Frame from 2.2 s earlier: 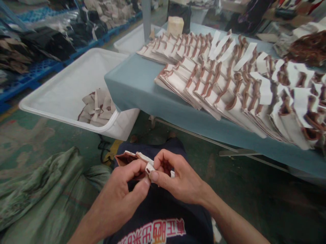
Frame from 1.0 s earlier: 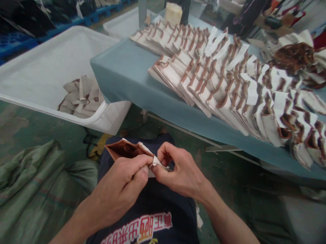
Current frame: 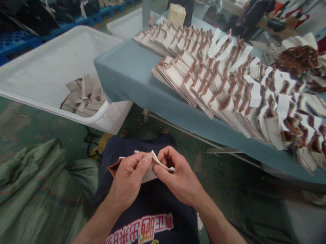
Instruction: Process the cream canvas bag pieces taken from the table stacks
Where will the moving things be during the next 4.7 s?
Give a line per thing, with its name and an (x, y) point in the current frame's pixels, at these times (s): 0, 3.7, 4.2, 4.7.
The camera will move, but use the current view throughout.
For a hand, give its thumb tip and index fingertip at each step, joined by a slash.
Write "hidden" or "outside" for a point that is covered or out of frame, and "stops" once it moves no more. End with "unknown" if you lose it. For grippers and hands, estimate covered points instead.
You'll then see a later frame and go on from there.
cream canvas bag with brown lining: (146, 168) hidden (163, 154) (157, 179)
white fabric strap: (255, 93) (281, 64) (209, 107) (172, 170)
right hand: (153, 168)/(160, 166) (255, 60)/(252, 71) (198, 114)/(184, 119) (174, 167)/(169, 154)

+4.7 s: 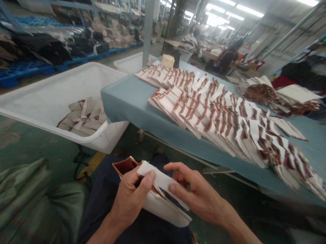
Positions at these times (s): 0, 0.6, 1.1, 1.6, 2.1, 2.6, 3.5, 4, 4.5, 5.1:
cream canvas bag with brown lining: (152, 194) (150, 198) (150, 196) (149, 184) (146, 179) (143, 180) (140, 189) (139, 192) (134, 186) (146, 182)
white fabric strap: (163, 182) (149, 174) (155, 166) (164, 191) (160, 178) (157, 178) (150, 181) (146, 182) (142, 180) (153, 170)
left hand: (156, 173)/(155, 189) (152, 175)/(153, 187) (154, 184)/(148, 191) (150, 179)/(155, 183) (148, 178)/(155, 181) (145, 178)/(151, 182) (138, 179)/(140, 184) (134, 179)/(132, 192) (134, 173)/(133, 186) (140, 175)/(135, 192)
right hand: (167, 183)/(162, 172) (144, 175)/(145, 175) (160, 159)/(159, 164) (162, 181)/(165, 191) (155, 174)/(157, 181) (150, 173)/(152, 181) (143, 177)/(147, 181) (139, 178)/(144, 184) (137, 183)/(142, 179) (158, 167)/(156, 174)

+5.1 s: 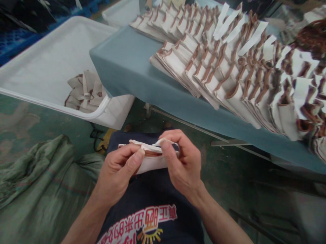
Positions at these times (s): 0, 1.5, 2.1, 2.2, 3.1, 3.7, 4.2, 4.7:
cream canvas bag with brown lining: (149, 159) (142, 156) (142, 154) (142, 155) (135, 152) (138, 154) (141, 165) (133, 162)
white fabric strap: (157, 145) (154, 147) (154, 149) (154, 150) (148, 155) (154, 168) (156, 186) (147, 207)
left hand: (141, 151)/(138, 168) (138, 145)/(142, 156) (143, 151)/(145, 151) (143, 150)/(146, 151) (139, 158)/(145, 161) (143, 159)/(150, 165) (138, 158)/(150, 166) (125, 176)/(145, 181)
right hand: (163, 142)/(161, 150) (149, 142)/(149, 148) (149, 143)/(148, 148) (148, 144)/(148, 148) (145, 152)/(149, 156) (150, 146)/(150, 156) (150, 152)/(149, 137) (125, 193)/(153, 174)

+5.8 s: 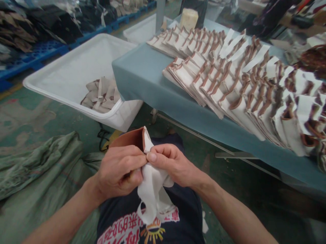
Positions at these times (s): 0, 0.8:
cream canvas bag with brown lining: (143, 167) (152, 163)
white fabric strap: (148, 194) (157, 194)
left hand: (139, 164)/(149, 169) (152, 160)/(139, 175)
right hand: (142, 159)/(155, 168) (163, 163)/(164, 171)

